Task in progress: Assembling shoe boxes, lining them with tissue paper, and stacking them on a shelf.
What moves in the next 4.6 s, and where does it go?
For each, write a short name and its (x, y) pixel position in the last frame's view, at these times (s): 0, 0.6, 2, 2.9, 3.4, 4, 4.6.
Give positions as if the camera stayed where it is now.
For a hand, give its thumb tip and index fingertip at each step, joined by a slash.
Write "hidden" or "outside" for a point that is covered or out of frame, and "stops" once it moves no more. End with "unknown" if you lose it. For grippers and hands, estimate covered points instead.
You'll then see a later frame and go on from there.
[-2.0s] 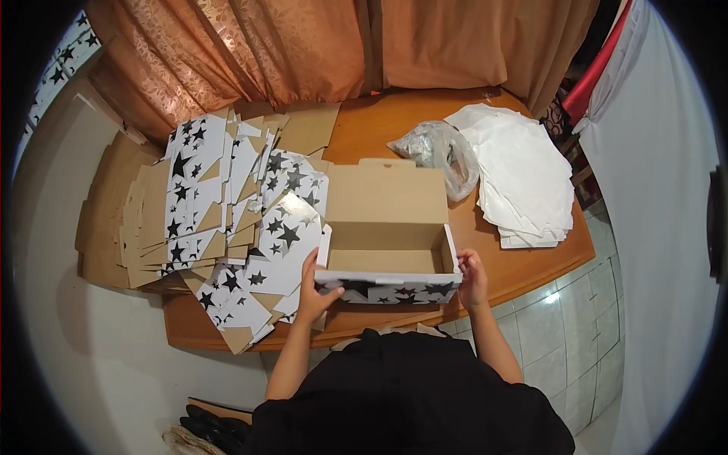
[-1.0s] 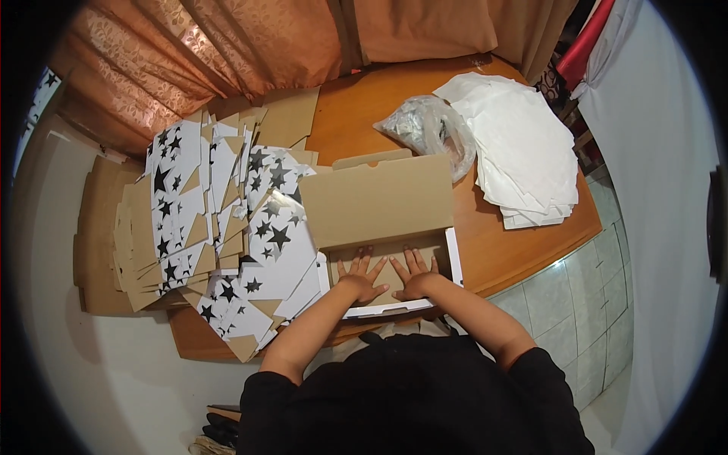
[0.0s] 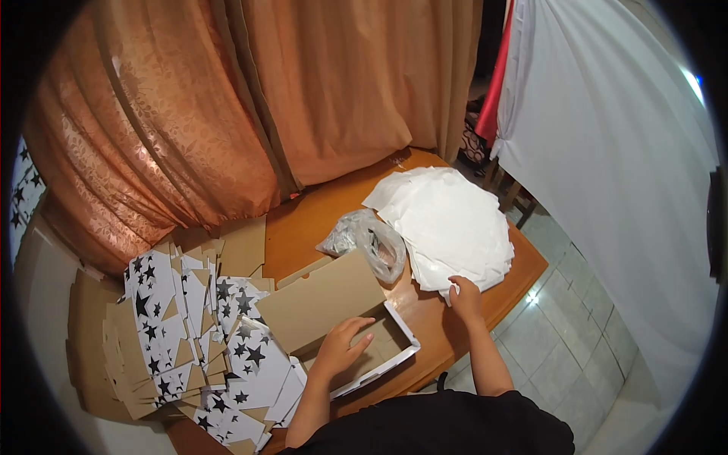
white tissue paper sheet: (449, 227) (448, 222) (330, 319) (349, 347) (362, 347) (365, 353) (354, 348)
left hand: (372, 336)/(372, 321) (443, 308)/(438, 296) (240, 299)/(240, 299) (374, 359)/(384, 339) (367, 367)/(377, 353) (364, 364)/(370, 354) (368, 377)/(367, 370)
right hand: (453, 286)/(451, 279) (449, 276)/(449, 273) (421, 318)/(422, 308) (413, 372)/(415, 373) (427, 345)/(428, 345) (419, 291)/(418, 293) (393, 267)/(391, 263)

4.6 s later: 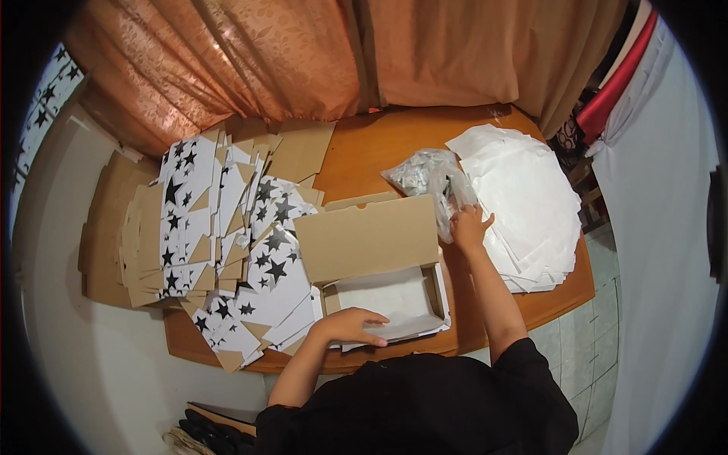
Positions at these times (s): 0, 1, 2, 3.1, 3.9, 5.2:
small silica gel packet: hidden (473, 214) (392, 301) (384, 292) (396, 301) hidden
left hand: (385, 336)/(386, 325) (382, 312)/(381, 307) (360, 276)/(364, 269) (374, 315)/(392, 314) (366, 313)/(376, 282) (376, 313)/(373, 305)
right hand: (455, 225)/(454, 219) (471, 211)/(474, 217) (402, 303)/(405, 299) (398, 297)/(401, 292) (409, 299)/(410, 294) (413, 296)/(413, 293)

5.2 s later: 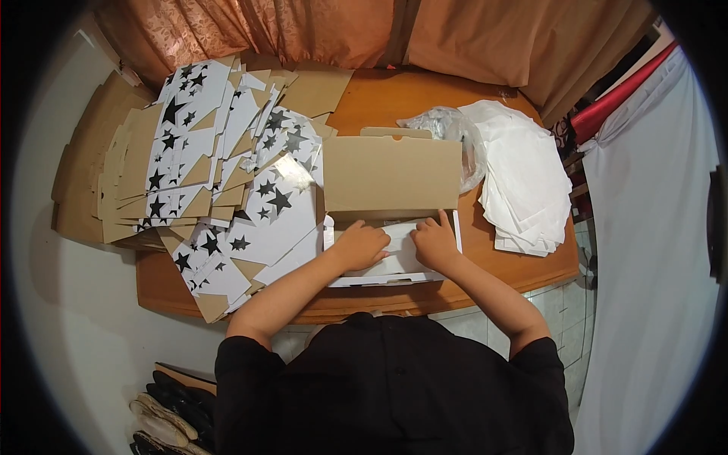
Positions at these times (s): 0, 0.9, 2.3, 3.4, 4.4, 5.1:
star-patterned shoe box: (391, 222) (391, 222) (391, 225) (403, 229) stops
left hand: (382, 255)/(378, 247) (374, 271)/(382, 269) (360, 289)/(364, 284) (381, 284)/(394, 274) (371, 253)/(373, 239) (372, 252)/(375, 239)
right hand: (421, 242)/(420, 239) (395, 230)/(396, 229) (459, 169)/(466, 166) (422, 267)/(440, 253) (435, 271)/(441, 258) (401, 265)/(402, 261)

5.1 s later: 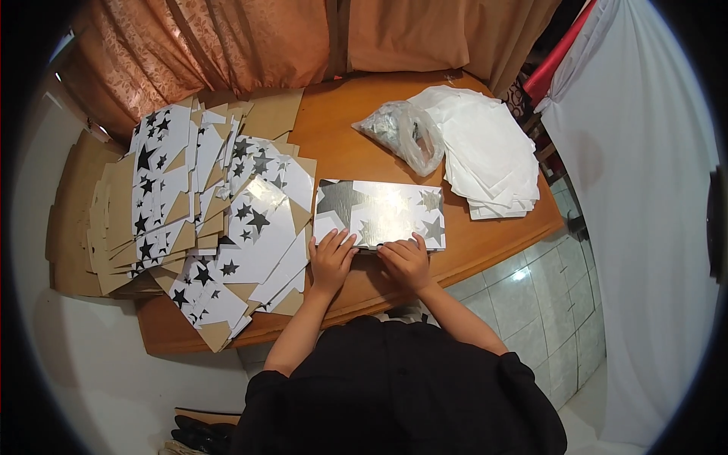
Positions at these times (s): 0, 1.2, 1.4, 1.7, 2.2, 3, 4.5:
star-patterned shoe box: (380, 216) (376, 214) (368, 213) (347, 194) (194, 214) hidden hidden
left hand: (354, 250)/(353, 236) (323, 242)/(307, 228) (315, 241)/(305, 230) (277, 256)/(268, 244) (134, 407)/(104, 396) unknown
right hand: (384, 255)/(383, 250) (425, 248)/(445, 216) (417, 251)/(432, 212) (415, 244)/(442, 175) (315, 271)/(353, 257) unknown

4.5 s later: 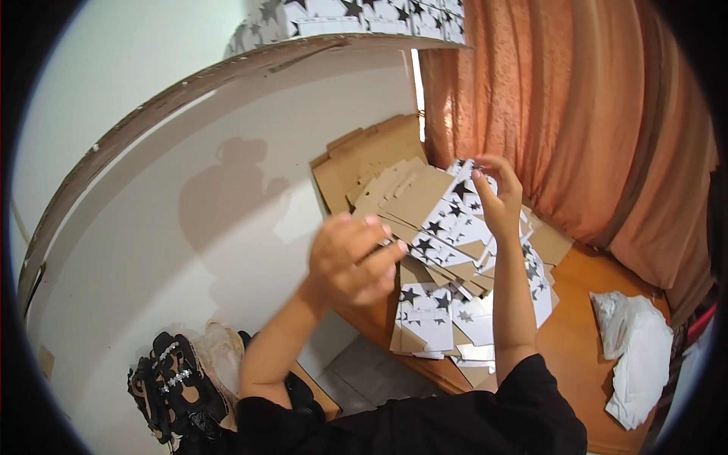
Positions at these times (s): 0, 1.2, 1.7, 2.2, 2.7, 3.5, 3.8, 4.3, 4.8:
star-patterned shoe box: (446, 216) (458, 199) (511, 242) (589, 334) (590, 334) (544, 385) (554, 394) (559, 395) (538, 387)
left hand: (386, 259)/(404, 245) (467, 235)/(472, 228) (431, 220)/(443, 220) (538, 297)/(542, 296) (547, 312)/(550, 320) (537, 328)/(532, 350) (547, 328)/(547, 347) (571, 319)/(569, 335) (541, 324)/(539, 338)
right hand: (478, 176)/(479, 162) (498, 297)/(502, 282) (598, 324)/(602, 317) (647, 365)/(644, 356) (631, 355)/(623, 344) (611, 377)/(604, 376) (610, 373)/(601, 371) (590, 409)/(579, 406) (591, 390)/(583, 388)

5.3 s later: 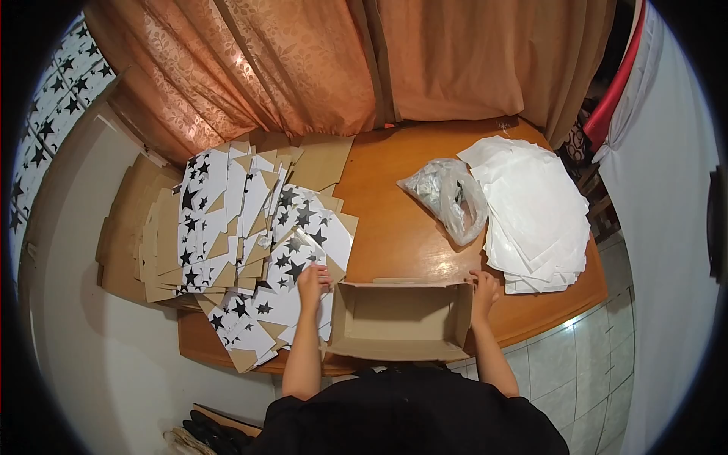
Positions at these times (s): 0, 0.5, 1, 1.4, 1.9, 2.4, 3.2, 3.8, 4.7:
star-patterned shoe box: (400, 318) (393, 318) (410, 291) (420, 287) (418, 289) (416, 283) (418, 284) (417, 287) (402, 286)
left hand: (313, 265)/(324, 271) (338, 310)/(324, 285) (340, 267)/(344, 265) (368, 330)/(361, 308) (369, 293)/(344, 271) (365, 298)/(362, 283) (365, 259)/(352, 241) (385, 276)/(372, 252) (305, 265)/(322, 253)
right hand: (469, 280)/(471, 275) (462, 288)/(451, 285) (469, 295)/(486, 265) (490, 287)/(483, 287) (474, 290)/(480, 273) (455, 294)/(457, 274) (463, 288)/(486, 263) (455, 288)/(468, 263) (524, 267)/(491, 274)

